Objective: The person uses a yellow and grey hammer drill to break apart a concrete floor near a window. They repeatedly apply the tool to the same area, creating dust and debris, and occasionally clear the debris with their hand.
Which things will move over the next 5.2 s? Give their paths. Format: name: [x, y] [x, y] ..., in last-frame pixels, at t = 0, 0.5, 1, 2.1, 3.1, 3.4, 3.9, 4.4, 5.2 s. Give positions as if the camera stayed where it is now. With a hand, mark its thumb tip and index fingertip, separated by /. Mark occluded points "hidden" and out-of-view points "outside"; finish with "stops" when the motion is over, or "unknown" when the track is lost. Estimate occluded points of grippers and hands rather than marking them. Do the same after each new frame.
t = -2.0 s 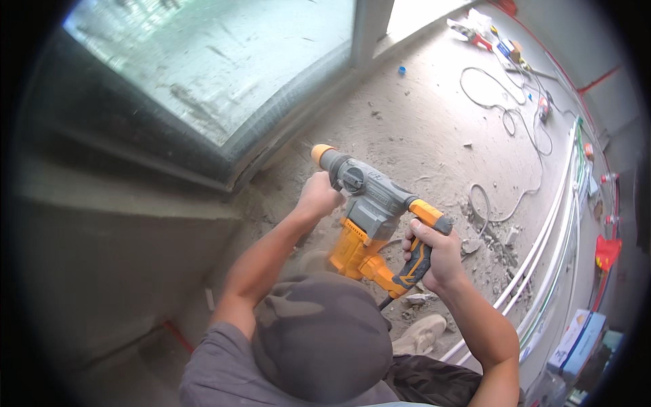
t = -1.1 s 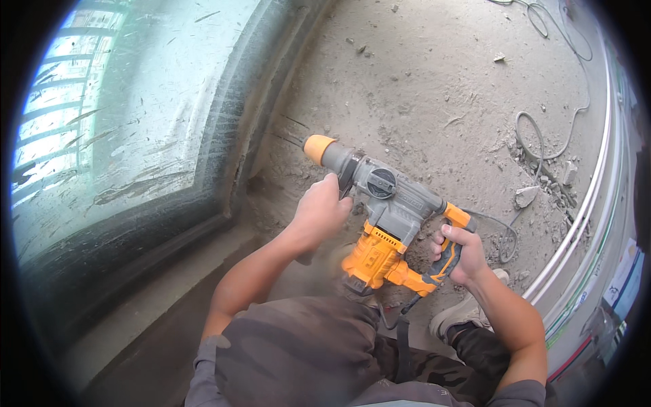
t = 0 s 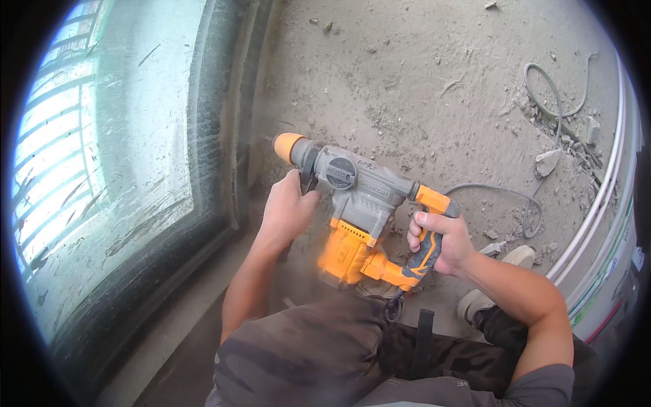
yellow and grey hammer drill: [363, 207] [361, 203] [390, 203] [354, 184] [347, 215] [345, 219] [360, 224] [339, 221] [350, 216]
left hand: [315, 192]/[301, 189] [323, 180]/[316, 177] [339, 178]/[330, 173] [313, 158]/[314, 157] [312, 180]/[308, 175] [313, 180]/[315, 170] [319, 192]/[318, 188] [307, 185]/[308, 178] [314, 173]/[309, 167]
right hand: [419, 215]/[418, 211] [415, 220]/[416, 207] [452, 220]/[451, 208] [407, 204]/[402, 189] [388, 251]/[389, 234] [374, 267]/[382, 240] [405, 266]/[402, 240] [371, 267]/[378, 240] [388, 249]/[386, 235]

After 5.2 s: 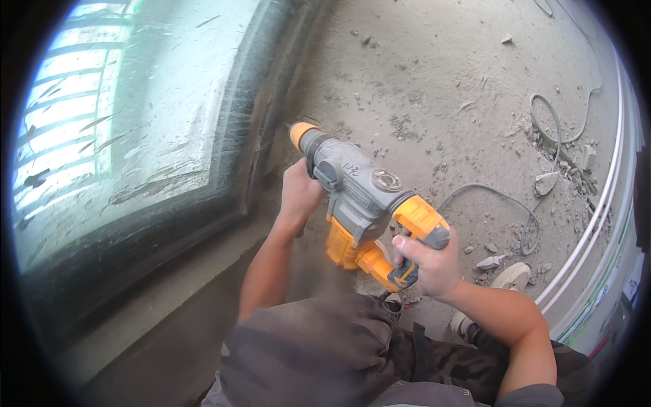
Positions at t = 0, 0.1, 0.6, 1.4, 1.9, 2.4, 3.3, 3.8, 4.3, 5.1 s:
yellow and grey hammer drill: [361, 206] [365, 202] [365, 202] [374, 200] [388, 205] [347, 194] [391, 151] [385, 120] [412, 176] [383, 174]
left hand: [329, 164]/[325, 159] [335, 161]/[333, 160] [327, 172]/[319, 172] [336, 174]/[329, 174] [350, 177]/[339, 177] [319, 157]/[324, 164] [350, 134]/[352, 141] [349, 121]/[352, 127] [367, 179]/[363, 175] [339, 152]/[336, 155]
right hand: [399, 234]/[397, 222] [403, 227]/[402, 217] [414, 226]/[410, 213] [420, 210]/[419, 204] [437, 222]/[437, 212] [375, 208]/[373, 203] [433, 150]/[430, 145] [418, 86]/[416, 88] [470, 171]/[456, 160] [428, 189]/[419, 169]

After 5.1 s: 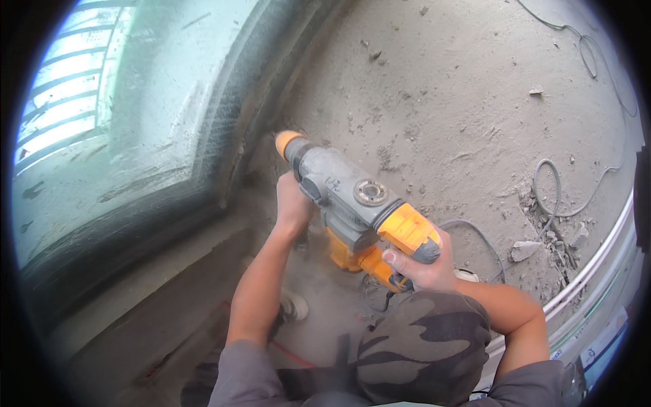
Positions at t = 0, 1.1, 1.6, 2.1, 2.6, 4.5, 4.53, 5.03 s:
yellow and grey hammer drill: [353, 214] [341, 219] [369, 233] [375, 200] [378, 191] [425, 199] stops
left hand: [319, 175]/[318, 175] [308, 178]/[299, 180] [330, 198]/[321, 196] [330, 168]/[328, 175] [333, 173]/[333, 175] [298, 141]/[268, 130] [298, 139]/[269, 129] [292, 123]/[286, 116]
right hand: [384, 253]/[385, 224] [377, 251]/[375, 246] [417, 258]/[415, 252] [429, 218]/[424, 205] [435, 189]/[426, 179] [473, 221]/[469, 209] [473, 220]/[469, 208] [473, 215]/[470, 203]

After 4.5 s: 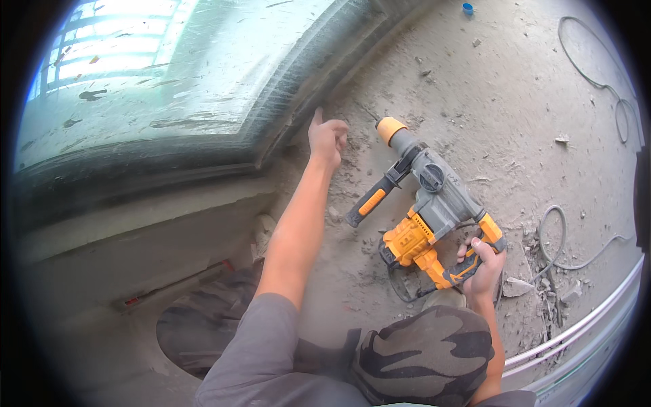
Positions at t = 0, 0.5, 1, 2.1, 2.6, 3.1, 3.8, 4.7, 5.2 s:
yellow and grey hammer drill: [439, 210] [441, 210] [444, 210] [439, 221] [374, 220] [354, 210] [355, 202] [396, 142] [364, 220]
left hand: [343, 127]/[319, 112] [342, 112]/[338, 105] [326, 114]/[329, 104] [391, 159]/[389, 183] [356, 191]/[349, 187] [335, 171]/[342, 172] [341, 172]/[337, 173] [365, 137]/[365, 135] [342, 185]/[335, 178]
right hand: [477, 241]/[476, 230] [478, 238]/[479, 227] [480, 237]/[480, 231] [503, 254]/[500, 239] [412, 266]/[417, 249] [368, 225]/[372, 215] [382, 231]/[383, 223] [423, 125]/[426, 134] [399, 246]/[400, 241]

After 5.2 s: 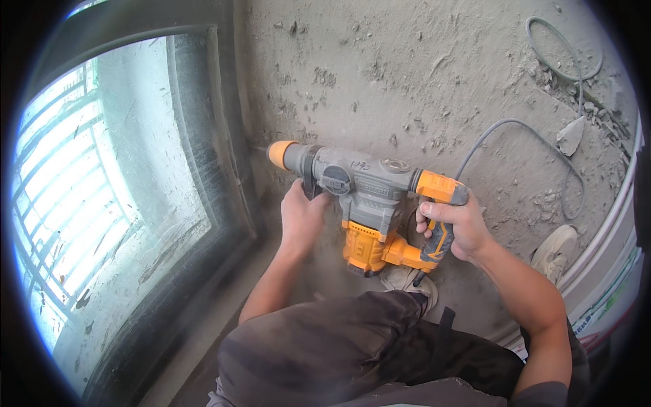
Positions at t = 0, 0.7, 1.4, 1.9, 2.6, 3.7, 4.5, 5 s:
yellow and grey hammer drill: [371, 207] [383, 200] [329, 213] [312, 159] [337, 225] [336, 210] [352, 198] [381, 191]
left hand: [327, 191]/[318, 191] [337, 187]/[326, 182] [305, 172]/[305, 166] [291, 143]/[301, 146] [318, 186]/[320, 181] [305, 173]/[307, 174] [311, 179]/[308, 181] [334, 186]/[324, 187]
right hand: [422, 204]/[419, 197] [435, 204]/[433, 200] [332, 274]/[341, 230] [269, 177]/[288, 165] [347, 291]/[351, 261] [354, 256]/[354, 236] [392, 204]/[393, 199] [435, 180]/[429, 174]

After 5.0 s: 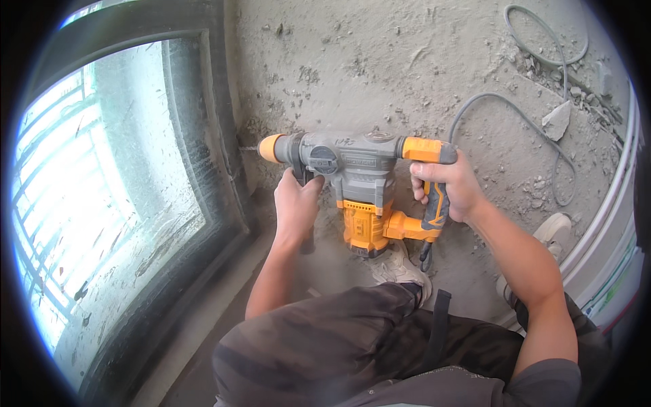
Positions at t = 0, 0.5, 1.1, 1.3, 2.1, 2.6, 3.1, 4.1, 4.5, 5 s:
yellow and grey hammer drill: [364, 183] [364, 184] [336, 184] [356, 201] [325, 217] [311, 199] [349, 180] [291, 137] [286, 184] [336, 203]
left hand: [319, 181]/[310, 182] [318, 178]/[308, 181] [302, 169]/[298, 173] [316, 177]/[313, 179] [297, 176]/[300, 171] [289, 169]/[291, 162] [306, 175]/[299, 176] [286, 143]/[281, 136] [281, 165]/[283, 162] [304, 168]/[314, 167]
right hand: [414, 170]/[410, 165] [414, 172]/[413, 167] [377, 189]/[378, 180] [396, 216]/[394, 199] [344, 283]/[346, 255] [320, 253]/[324, 226] [390, 174]/[388, 169] [298, 132]/[313, 124] [307, 228]/[323, 203] [343, 233]/[345, 212]

